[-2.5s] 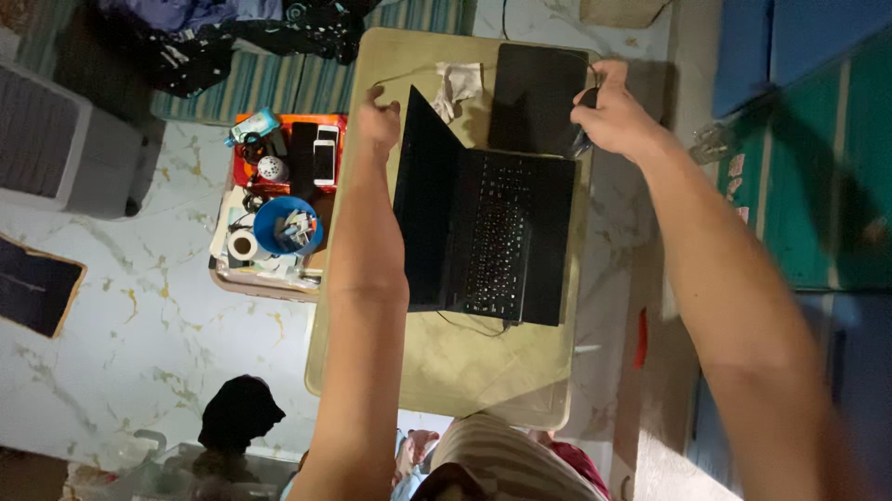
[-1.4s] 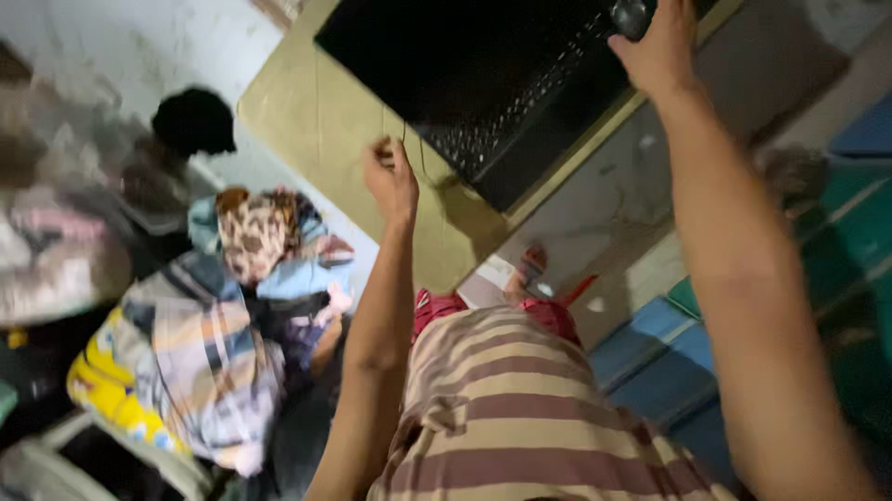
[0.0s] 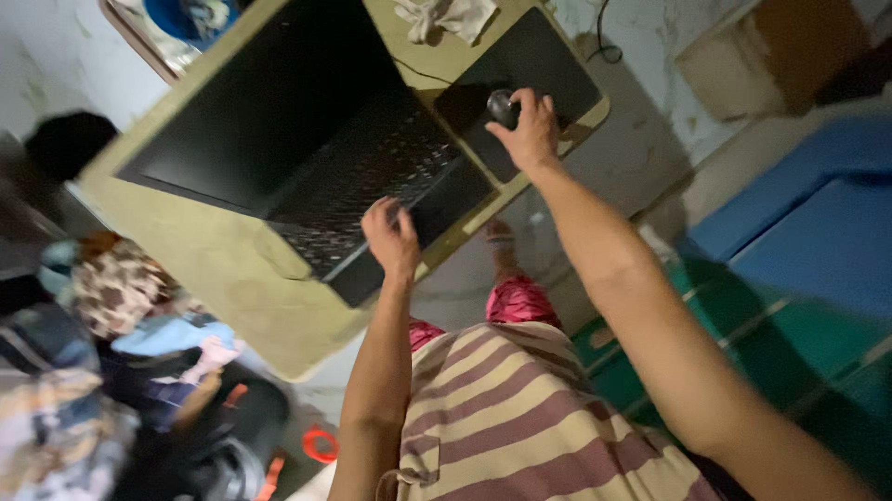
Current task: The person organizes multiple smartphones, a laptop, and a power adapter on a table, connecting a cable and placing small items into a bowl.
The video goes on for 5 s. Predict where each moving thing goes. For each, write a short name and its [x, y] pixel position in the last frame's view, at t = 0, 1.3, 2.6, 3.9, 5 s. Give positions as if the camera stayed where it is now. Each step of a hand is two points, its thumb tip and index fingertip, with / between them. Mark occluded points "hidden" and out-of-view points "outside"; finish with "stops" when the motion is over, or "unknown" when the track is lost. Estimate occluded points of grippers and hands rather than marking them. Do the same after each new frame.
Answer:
left hand: [400, 210]/[392, 202] [408, 224]/[394, 218] [117, 252]/[88, 232] outside outside
right hand: [491, 126]/[516, 99] [481, 115]/[524, 63] [116, 207]/[120, 170] outside outside

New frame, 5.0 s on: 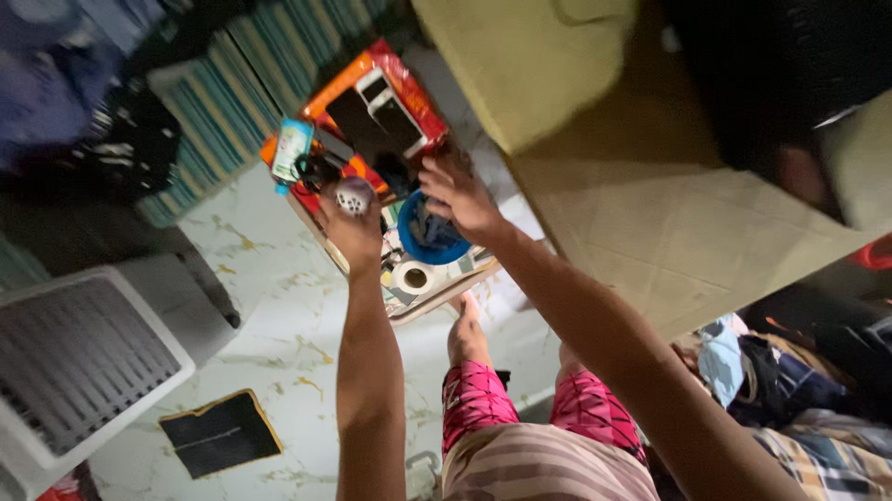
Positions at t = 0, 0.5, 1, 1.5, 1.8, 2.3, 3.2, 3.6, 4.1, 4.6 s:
white perforated air freshener: [353, 198] [620, 251] [579, 207] outside outside outside outside hidden hidden hidden
white cloth: outside outside outside outside outside outside outside [607, 233] [602, 237] hidden
left hand: [373, 194]/[335, 184] [643, 288]/[600, 239] [623, 244]/[570, 194] outside outside outside [513, 29]/[504, 18] [573, 250]/[543, 244] [634, 268]/[625, 242] [463, 314]/[441, 324]
right hand: [434, 185]/[431, 166] [633, 271]/[619, 218] [600, 205]/[585, 158] [518, 37]/outside [518, 61]/outside [518, 41]/outside [555, 118]/[580, 57] [641, 268]/[646, 226] [682, 292]/[686, 254] [565, 324]/[550, 300]

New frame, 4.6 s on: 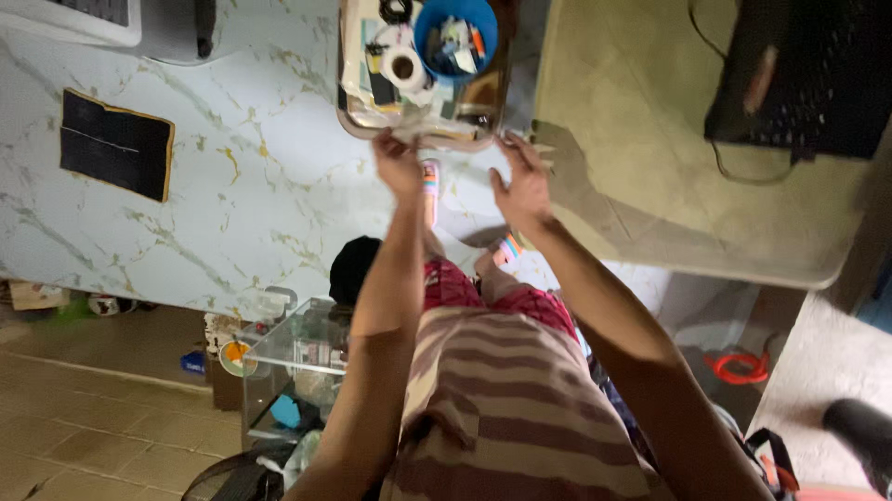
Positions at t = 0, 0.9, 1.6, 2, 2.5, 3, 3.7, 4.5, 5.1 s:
black smartphone: outside outside outside outside outside outside outside [593, 179] [679, 237]
black smartphone: outside outside outside outside outside outside outside [614, 216] [754, 260]
left hand: [417, 139]/[393, 131] [421, 0]/outside outside outside outside outside outside [573, 186]/[582, 161] [671, 240]/[666, 227]
right hand: [493, 171]/[498, 136] outside outside outside outside outside outside [601, 177]/[595, 168] [755, 287]/[761, 230]

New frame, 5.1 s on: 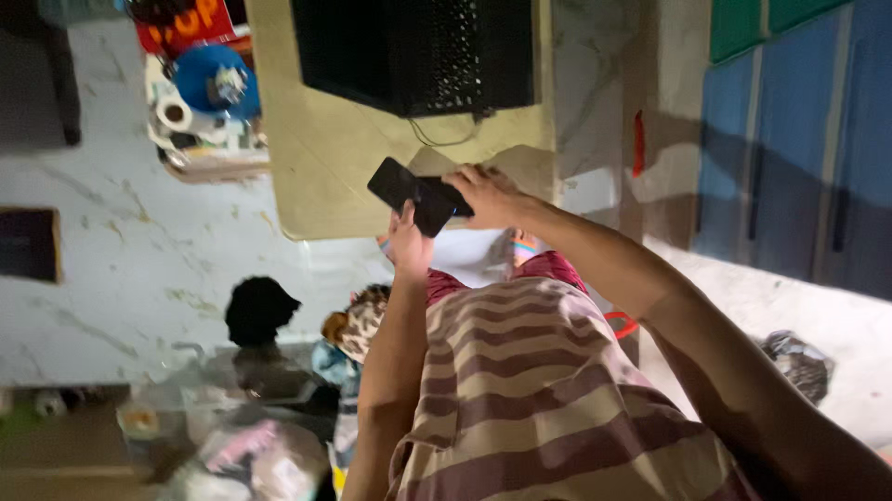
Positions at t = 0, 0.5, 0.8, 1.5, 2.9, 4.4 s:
black smartphone: [410, 195] [458, 214] [496, 203] [513, 188] stops
black smartphone: [449, 196] [507, 149] [507, 143] [508, 143] [505, 153] [505, 153]
left hand: [410, 199]/[411, 191] [456, 221]/[455, 222] [500, 216]/[495, 218] [519, 195]/[516, 213] [493, 199]/[480, 155] [387, 171]/[367, 144]
right hand: [471, 220]/[449, 172] [527, 173]/[515, 142] [527, 164]/[516, 141] [529, 164]/[523, 140] [523, 213]/[539, 144] [417, 180]/[414, 151]

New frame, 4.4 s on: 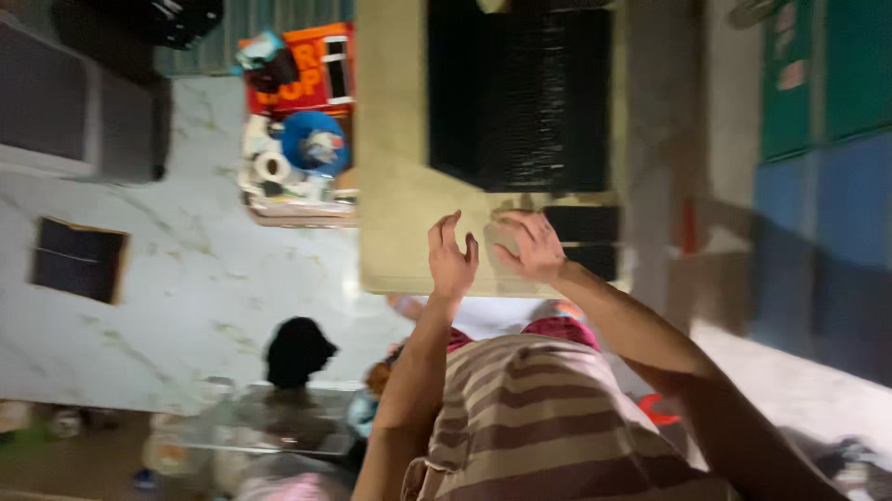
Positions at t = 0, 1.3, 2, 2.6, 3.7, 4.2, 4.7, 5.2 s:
white smartphone: [337, 79] [337, 79] [341, 70] [297, 104] [508, 274] [511, 275] [508, 271] [505, 267]
white smartphone: [334, 49] [334, 49] [334, 49] [273, 83] [495, 227] [506, 226] stops
left hand: [471, 238]/[458, 213] [313, 100]/[310, 92] [358, 80]/[348, 75] [264, 95]/[282, 93] [481, 232]/[464, 222] [489, 226]/[466, 228] [488, 270]/[465, 257] [486, 266]/[463, 258]
right hand: [498, 249]/[500, 224] [366, 104]/[368, 94] [357, 112]/[360, 85] [325, 143]/[329, 130] [517, 284]/[522, 274] [521, 283]/[541, 270] [522, 282]/[538, 260] [547, 292]/[554, 265]

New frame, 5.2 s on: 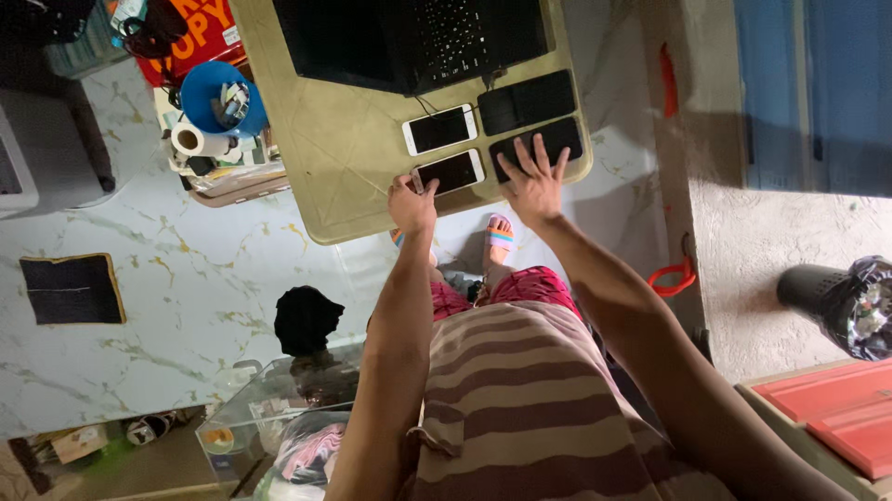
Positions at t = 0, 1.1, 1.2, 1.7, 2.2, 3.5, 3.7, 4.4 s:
left hand: [436, 180]/[410, 179] [420, 180]/[399, 181] [402, 184]/[383, 184] [273, 179]/[266, 177] [228, 144]/[222, 139] [7, 156]/outside outside outside
right hand: [502, 188]/[502, 157] [490, 185]/[497, 152] [466, 183]/[468, 154] [282, 168]/[263, 133] [244, 122]/[243, 86] [54, 101]/[46, 76] outside outside

